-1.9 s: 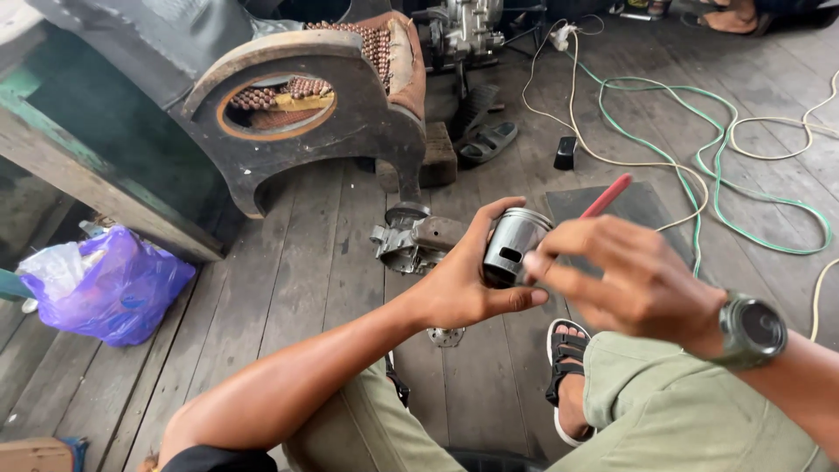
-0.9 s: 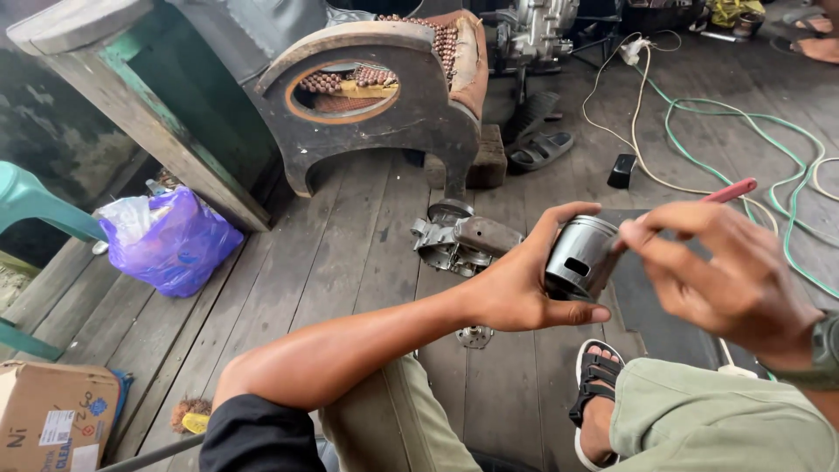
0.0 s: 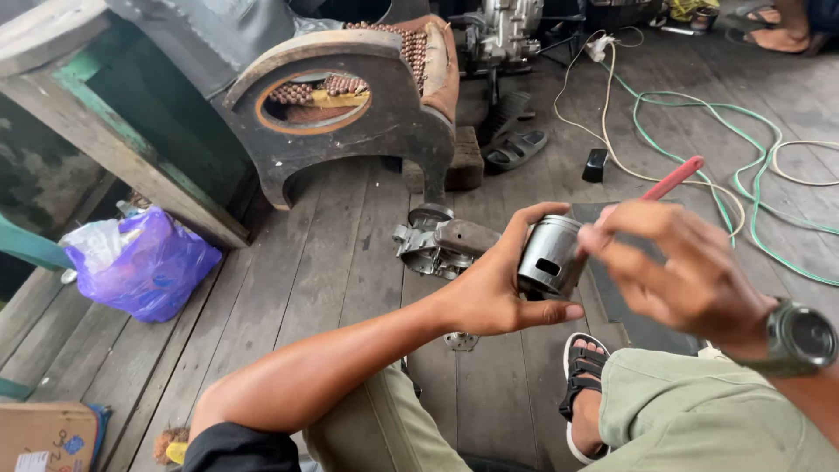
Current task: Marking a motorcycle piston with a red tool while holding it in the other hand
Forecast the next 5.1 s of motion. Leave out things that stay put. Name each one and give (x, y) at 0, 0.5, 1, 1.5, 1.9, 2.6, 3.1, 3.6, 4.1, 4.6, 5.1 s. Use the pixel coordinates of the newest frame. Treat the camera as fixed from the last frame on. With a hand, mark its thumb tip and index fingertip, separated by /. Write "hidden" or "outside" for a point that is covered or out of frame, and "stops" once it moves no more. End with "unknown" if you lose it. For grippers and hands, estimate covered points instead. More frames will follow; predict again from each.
silver motorcycle piston: (552, 256) (550, 254) (550, 254) (548, 250) (550, 249) (550, 244) (553, 243) (554, 243) (550, 237) (555, 247) (558, 247)
thin red-handled tool: (653, 194) (623, 222) (650, 197) (648, 195) (660, 193) (641, 219) (666, 206) hidden hidden hidden hidden
left hand: (575, 316)/(566, 209) (568, 307)/(564, 210) (573, 313)/(566, 211) (573, 307)/(565, 207) (574, 306)/(563, 202) (566, 291)/(559, 185) (575, 300)/(557, 198) (576, 301)/(561, 194) (570, 292)/(554, 186) (573, 303)/(560, 194) (576, 298)/(558, 193)
right hand: (609, 253)/(588, 235) (584, 319)/(555, 285) (601, 270)/(580, 245) (596, 268)/(577, 245) (608, 257)/(587, 236) (593, 298)/(567, 271) (608, 264)/(582, 249) (614, 245)/(599, 228) (585, 281)/(573, 264) (590, 264)/(585, 245) (594, 266)/(587, 244)

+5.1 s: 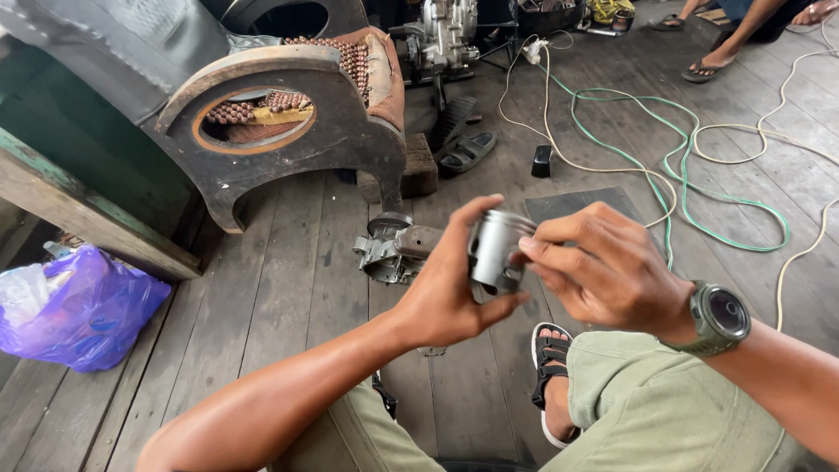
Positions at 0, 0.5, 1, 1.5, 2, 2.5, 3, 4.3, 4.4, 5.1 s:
thin red-handled tool: hidden hidden hidden hidden (622, 178) (645, 189) (569, 183) (577, 194) (578, 194) (604, 186)
left hand: (524, 298)/(497, 198) (520, 288)/(483, 193) (518, 294)/(487, 197) (521, 291)/(485, 198) (521, 290)/(489, 203) (522, 292)/(488, 203) (524, 297)/(492, 206) (510, 289)/(476, 200) (509, 286)/(487, 197) (523, 296)/(492, 202)
right hand: (536, 266)/(526, 246) (544, 246)/(543, 231) (539, 262)/(530, 249) (550, 235)/(540, 222) (546, 244)/(534, 233) (550, 251)/(526, 245) (552, 234)/(544, 225) (551, 227)/(540, 215) (542, 253)/(523, 248) (547, 253)/(530, 243)

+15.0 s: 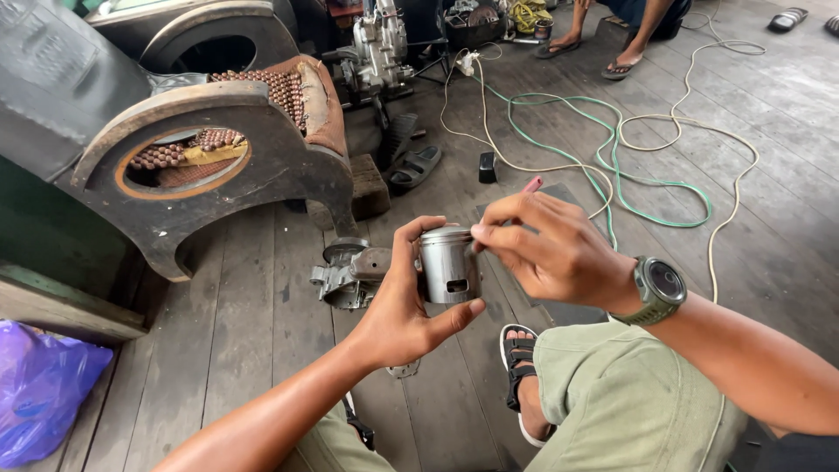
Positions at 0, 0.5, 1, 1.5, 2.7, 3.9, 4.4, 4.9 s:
thin red-handled tool: (530, 187) (531, 193) (523, 202) (524, 191) (513, 194) (527, 195) (534, 185) (521, 191)
right hand: (492, 242)/(479, 236) (495, 246)/(481, 238) (505, 255)/(476, 256) (504, 245)/(480, 242) (490, 258)/(471, 258) (490, 247)/(475, 247) (493, 234)/(482, 235) (485, 240)/(473, 242)

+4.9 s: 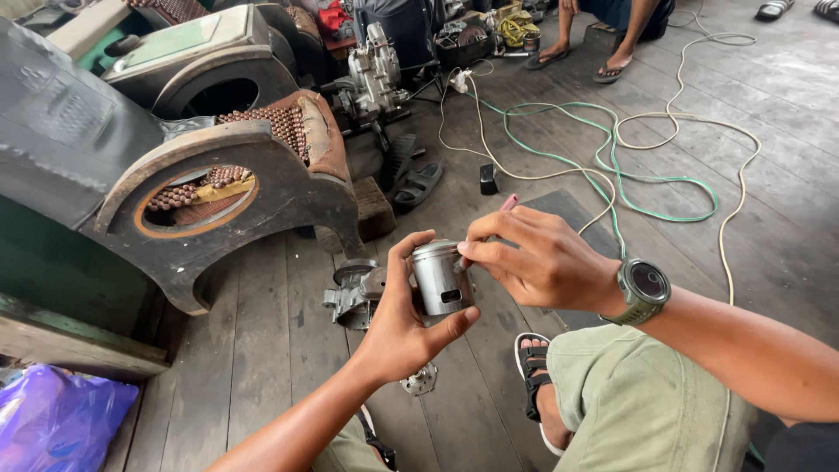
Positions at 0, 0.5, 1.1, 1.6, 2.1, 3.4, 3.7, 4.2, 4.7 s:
thin red-handled tool: (509, 203) (510, 203) hidden hidden hidden (498, 198) (507, 204) (510, 199) (495, 215)
left hand: (472, 313)/(432, 240) (474, 310)/(415, 223) (474, 311)/(419, 234) (472, 306)/(417, 231) (476, 297)/(433, 230) (422, 265)/(418, 221) (430, 264)/(428, 222) (435, 276)/(433, 233) (437, 274)/(432, 237)
right hand: (479, 252)/(467, 255) (478, 246)/(474, 251) (475, 255)/(461, 252) (478, 253)/(458, 240) (482, 243)/(472, 237) (473, 251)/(457, 253) (481, 255)/(464, 259) (481, 247)/(464, 245) (479, 274)/(457, 278)

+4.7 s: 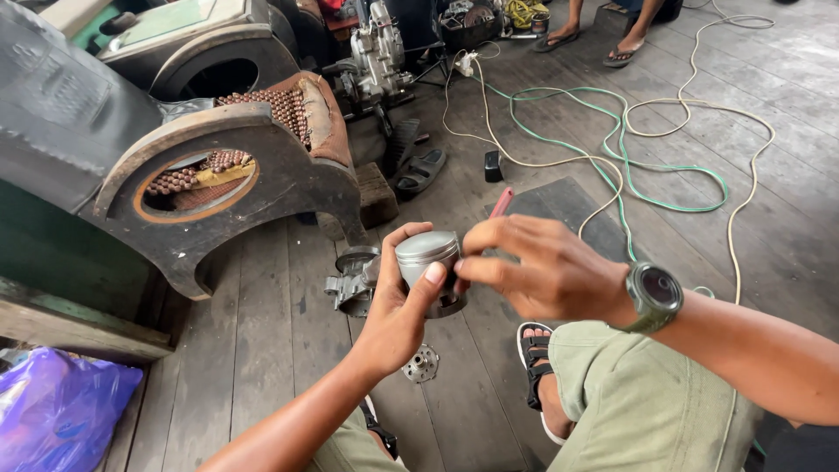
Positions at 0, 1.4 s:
left hand: (438, 268)/(433, 229) (403, 253)/(430, 231)

